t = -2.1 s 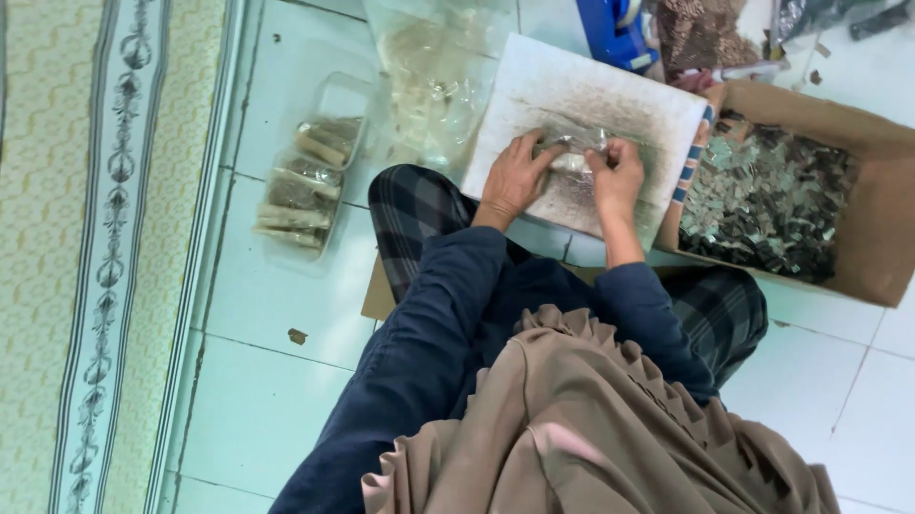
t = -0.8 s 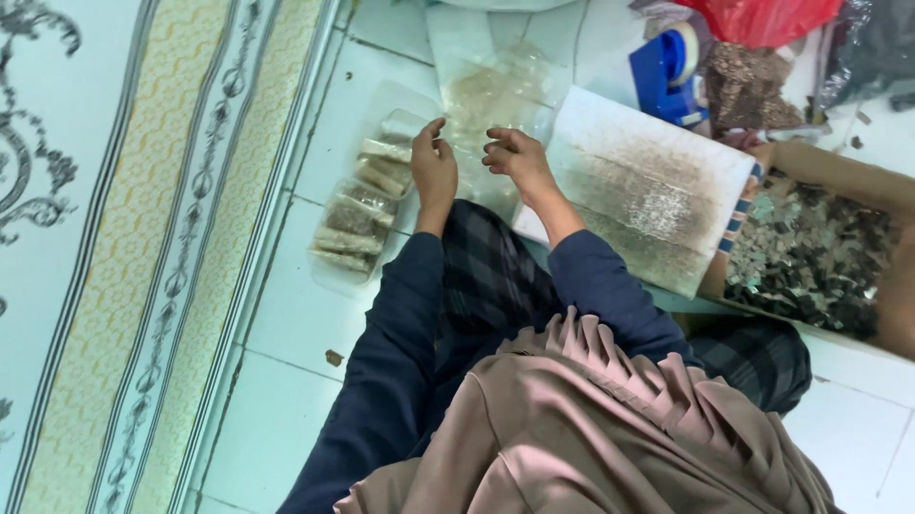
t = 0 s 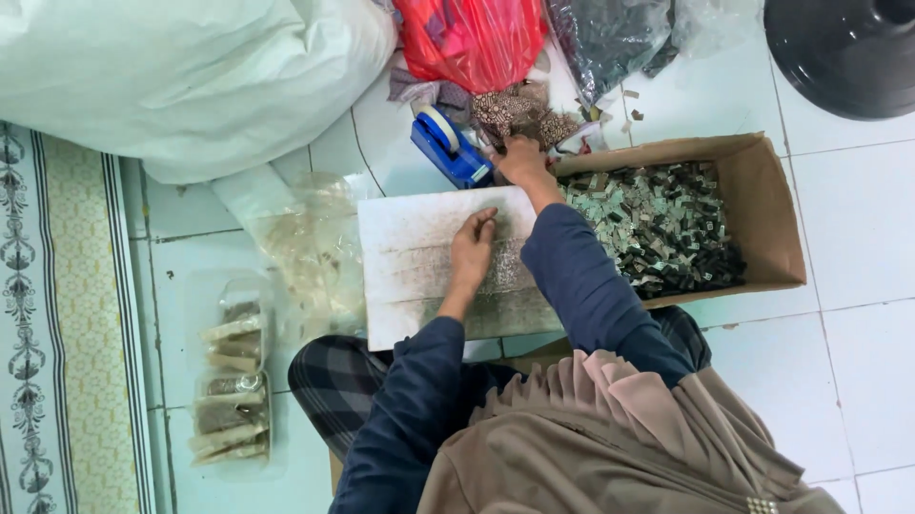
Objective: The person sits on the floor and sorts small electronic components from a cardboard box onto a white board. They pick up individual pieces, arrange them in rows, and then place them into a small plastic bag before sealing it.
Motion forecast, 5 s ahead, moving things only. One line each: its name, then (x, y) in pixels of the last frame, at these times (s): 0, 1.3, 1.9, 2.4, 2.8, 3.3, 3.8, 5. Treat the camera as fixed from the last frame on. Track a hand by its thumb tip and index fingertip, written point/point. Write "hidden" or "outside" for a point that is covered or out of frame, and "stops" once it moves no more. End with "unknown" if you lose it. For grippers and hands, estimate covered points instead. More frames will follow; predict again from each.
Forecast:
brown patterned cloth: (518, 117) (511, 337) (529, 290) (522, 247) (516, 214) (509, 173) stops
left hand: (488, 222)/(493, 209) (528, 297)/(516, 271) (508, 281)/(515, 268) unknown
right hand: (491, 153)/(503, 142) (556, 349)/(519, 338) (593, 324)/(536, 302) (553, 350)/(538, 337) (596, 332)/(586, 315) (597, 284)/(592, 277) (592, 290)/(591, 283) (497, 260)/(494, 249)

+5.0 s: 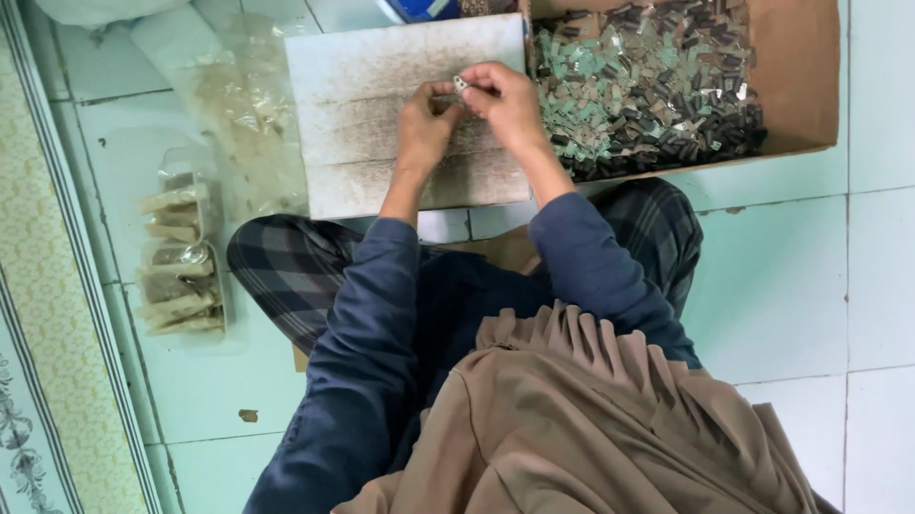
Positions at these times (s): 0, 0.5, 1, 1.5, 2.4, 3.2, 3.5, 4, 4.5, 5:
small pointed metal piece: (459, 86) (427, 78) (394, 94) stops
small pointed metal piece: hidden hidden hidden hidden (620, 100) (437, 86) (421, 86) (408, 92) stops
left hand: (460, 107)/(456, 89) (428, 82)/(429, 52) (557, 141)/(563, 106) (559, 120)/(555, 67) (608, 96)/(614, 91) (421, 119)/(417, 97) (405, 130)/(400, 104) (531, 84)/(548, 60) (552, 106)/(555, 100) (566, 96)/(581, 83)
right hand: (463, 92)/(460, 78) (477, 71)/(469, 55) (651, 97)/(646, 91) (607, 109)/(621, 83) (642, 94)/(626, 86) (437, 82)/(438, 77) (421, 81)/(422, 71) (582, 41)/(578, 31) (593, 120)/(589, 107) (614, 96)/(605, 83)

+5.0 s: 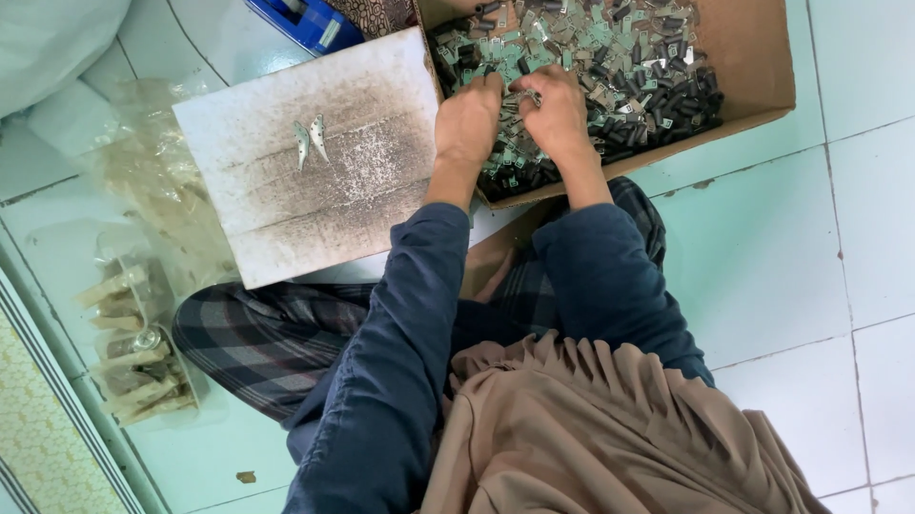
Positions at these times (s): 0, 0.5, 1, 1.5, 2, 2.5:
small pointed metal piece: (526, 96) (465, 96) (310, 138) (320, 151) stops
left hand: (479, 109)/(490, 93) (465, 109)/(462, 92) (314, 178)/(306, 159) (395, 130)/(397, 113) (479, 121)/(481, 103) (483, 106)/(490, 98)
right hand: (526, 101)/(513, 90) (475, 91)/(465, 77) (316, 139)/(293, 114) (433, 80)/(422, 66) (513, 105)/(514, 92) (519, 78)/(515, 70)

